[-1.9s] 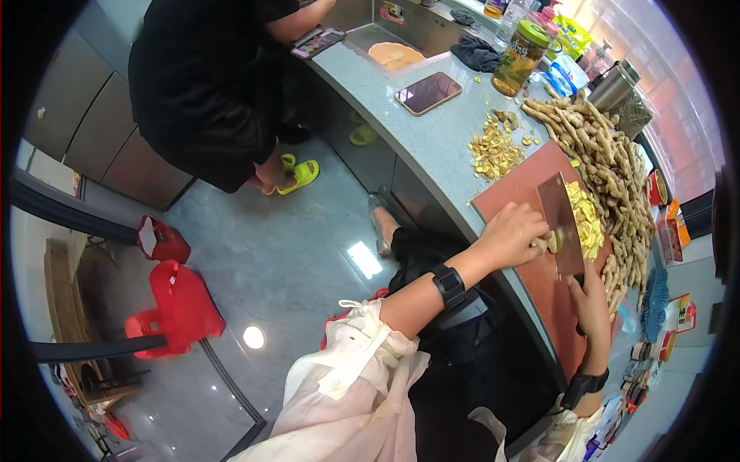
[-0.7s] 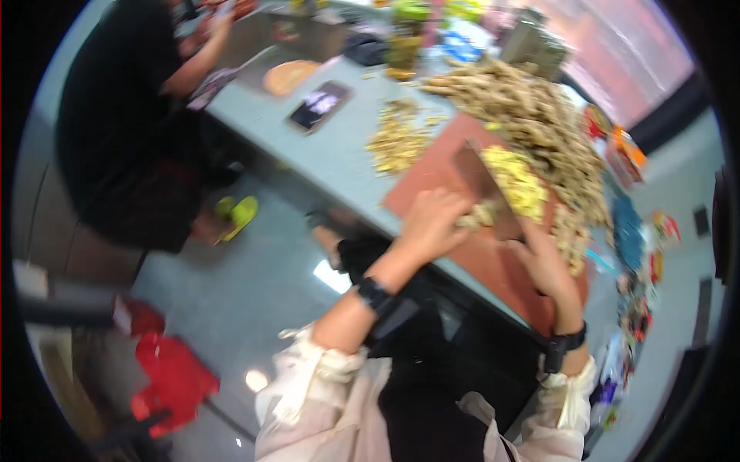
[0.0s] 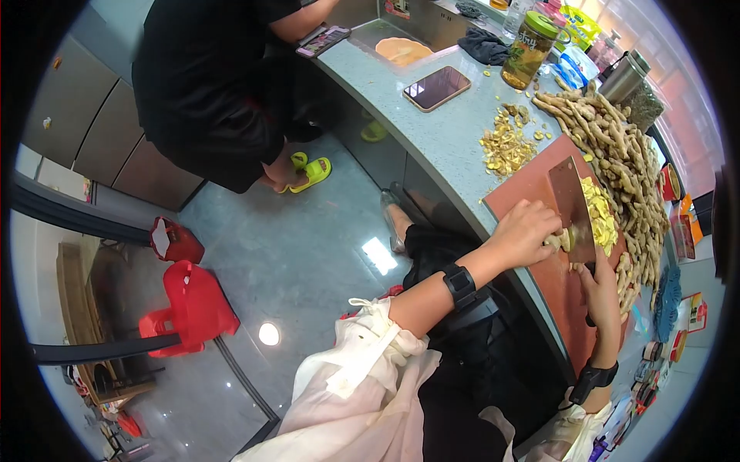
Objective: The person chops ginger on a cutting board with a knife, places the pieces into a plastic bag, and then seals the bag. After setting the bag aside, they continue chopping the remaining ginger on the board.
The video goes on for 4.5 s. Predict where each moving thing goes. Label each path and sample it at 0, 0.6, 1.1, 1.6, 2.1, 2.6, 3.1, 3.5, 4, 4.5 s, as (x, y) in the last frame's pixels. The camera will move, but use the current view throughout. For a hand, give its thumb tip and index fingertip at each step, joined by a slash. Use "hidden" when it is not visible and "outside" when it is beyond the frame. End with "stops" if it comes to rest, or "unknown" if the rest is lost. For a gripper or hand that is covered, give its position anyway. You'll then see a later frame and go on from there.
steel cleaver with black handle: (572, 213) (587, 232) (580, 227) (581, 227) (578, 220) (579, 229) (578, 218) (574, 212) (588, 233) (585, 230)
right hand: (581, 270)/(589, 248) (592, 292)/(598, 272) (587, 289)/(595, 276) (585, 285)/(597, 276) (582, 278)/(593, 271) (584, 287)/(594, 282) (580, 274)/(591, 268) (576, 268)/(587, 264) (585, 290)/(595, 278) (587, 288)/(598, 281)

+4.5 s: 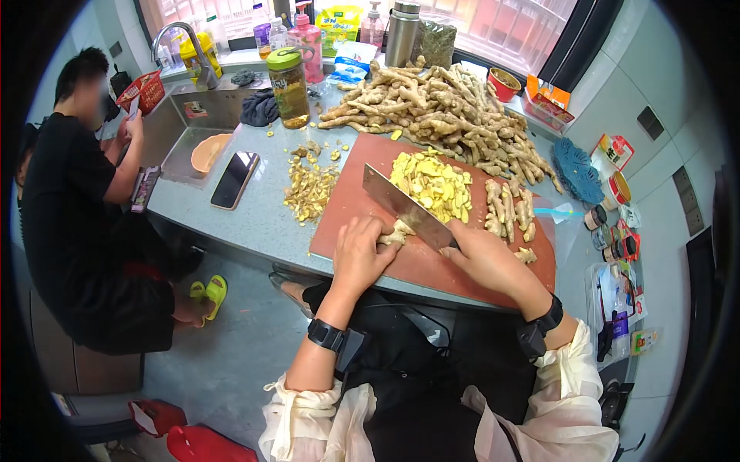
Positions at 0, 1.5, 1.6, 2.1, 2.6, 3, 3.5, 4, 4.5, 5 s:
steel cleaver with black handle: (408, 208) (404, 205) (406, 203) (405, 206) (389, 198) (405, 212) (392, 206) (410, 210) stops
right hand: (448, 252)/(457, 237) (441, 247)/(450, 233) (445, 248)/(454, 232) (446, 249)/(456, 235) (427, 239)/(436, 224) (445, 253)/(455, 239) (430, 247)/(439, 233) (446, 258)/(454, 242) (448, 256)/(449, 232) (448, 255)/(451, 231)

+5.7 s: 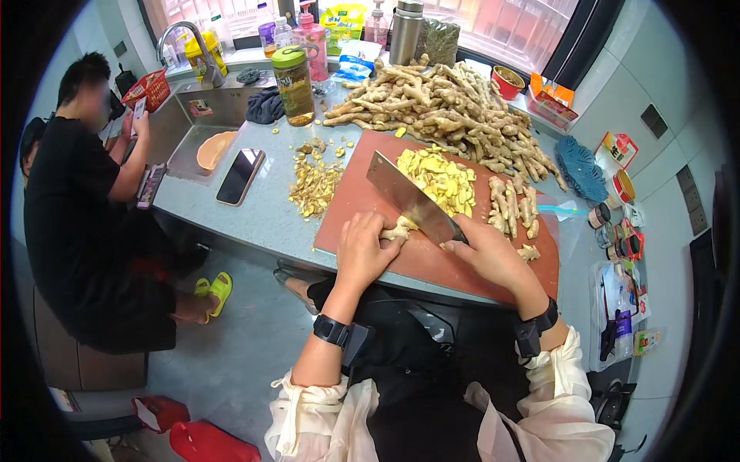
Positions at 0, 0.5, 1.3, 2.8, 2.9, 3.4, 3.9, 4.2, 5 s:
steel cleaver with black handle: (412, 199) (403, 205) (382, 195) (408, 211) (407, 211) (405, 200) (404, 205) (385, 201) (376, 197)
right hand: (449, 246)/(457, 230) (443, 247)/(454, 233) (419, 236)/(429, 222) (446, 252)/(455, 237) (446, 251)/(456, 237) (439, 243)/(447, 228) (446, 247)/(455, 233) (427, 238)/(437, 226) (416, 237)/(428, 226)

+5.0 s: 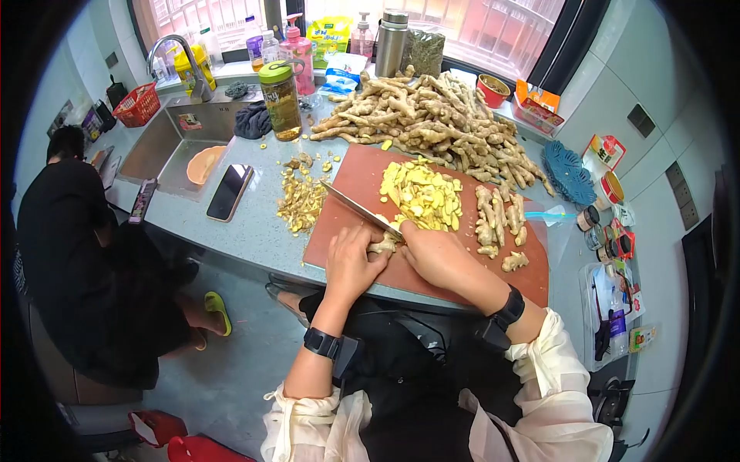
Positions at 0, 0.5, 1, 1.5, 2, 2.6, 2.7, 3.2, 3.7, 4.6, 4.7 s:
steel cleaver with black handle: (363, 211) (440, 200) (530, 203) (555, 241) (546, 236) (525, 237) stops
knobby piece of ginger root: (384, 245) (380, 244) (377, 228) (348, 201) (348, 207) stops
clear zip bag with blue seal: (552, 229) (552, 229) (552, 229) (552, 229) (552, 229) (552, 229) (549, 230) (568, 222) (493, 204) (385, 210) (390, 219)
left hand: (386, 252)/(375, 242) (387, 252)/(377, 242) (396, 233)/(383, 227) (370, 200)/(355, 196) (368, 216)/(360, 206) (368, 232)/(362, 222) (369, 233)/(362, 222) (395, 239)/(391, 222) (438, 209)/(462, 219) (400, 270)/(400, 265) (410, 278)/(407, 274)
right hand: (403, 250)/(415, 239) (467, 247)/(470, 231) (530, 252)/(526, 248) (546, 273)/(541, 272) (539, 268)/(534, 264) (543, 253)/(551, 244) (548, 251)/(552, 241) (609, 227)/(607, 223) (571, 261)/(571, 256) (420, 250)/(432, 233) (423, 245)/(432, 231)

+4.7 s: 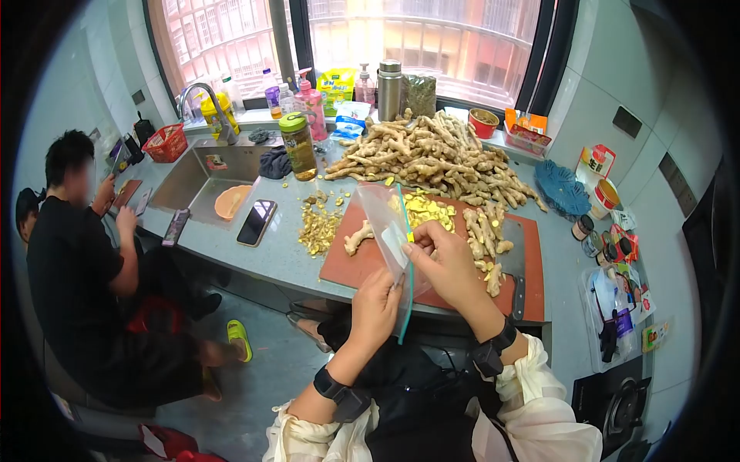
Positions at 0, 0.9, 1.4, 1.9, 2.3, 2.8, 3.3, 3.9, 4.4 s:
knobby piece of ginger root: (357, 237) (357, 237) (357, 237) (357, 237) (357, 237) (354, 237) (432, 186) hidden hidden
clear zip bag with blue seal: (387, 237) (399, 286) (393, 267) (424, 240) (391, 283) (247, 268) (255, 238) (342, 256) (349, 253)
left hand: (400, 278)/(400, 276) (369, 230)/(367, 230) (388, 244)/(358, 230) (420, 301)/(409, 306) (339, 293)/(324, 306) (206, 292)/(210, 307) (215, 264)/(217, 271) (386, 260)/(377, 264) (401, 275)/(388, 275)
right hand: (407, 249)/(415, 239) (425, 278)/(424, 269) (420, 262)/(418, 261) (450, 230)/(448, 226) (444, 217)/(432, 213) (353, 243)/(345, 236) (434, 197)/(431, 188) (407, 256)/(403, 259) (396, 261)/(394, 264)

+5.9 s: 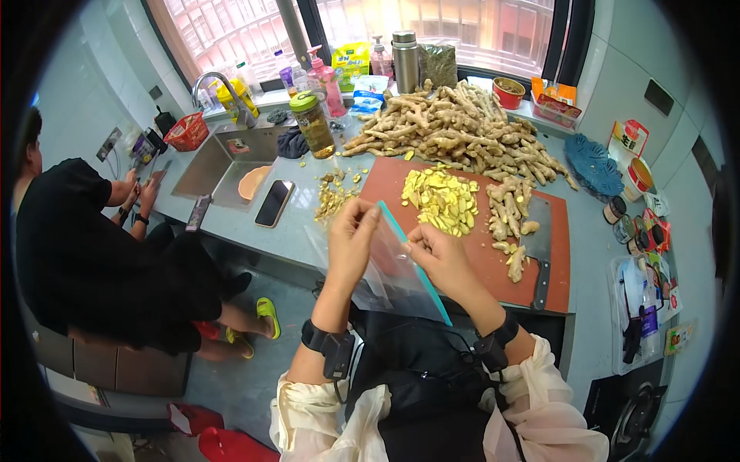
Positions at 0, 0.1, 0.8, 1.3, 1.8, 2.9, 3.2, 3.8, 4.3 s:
clear zip bag with blue seal: (387, 263) (379, 263) (377, 255) (371, 259) (369, 263) (378, 236) (361, 240) (384, 255) (373, 256)
left hand: (382, 211)/(381, 217) (357, 198)/(359, 204) (374, 215)/(348, 208) (393, 243)/(390, 250) (395, 246)/(394, 252) (430, 294)/(417, 299) (401, 278)/(395, 286) (397, 317)/(397, 323) (396, 308)/(399, 310)
right hand: (406, 244)/(412, 241) (412, 265)/(417, 264) (398, 262)/(398, 256) (400, 266)/(401, 258) (406, 258)/(400, 257) (421, 226)/(422, 218) (411, 266)/(414, 269) (431, 209)/(426, 217) (402, 262)/(400, 268)

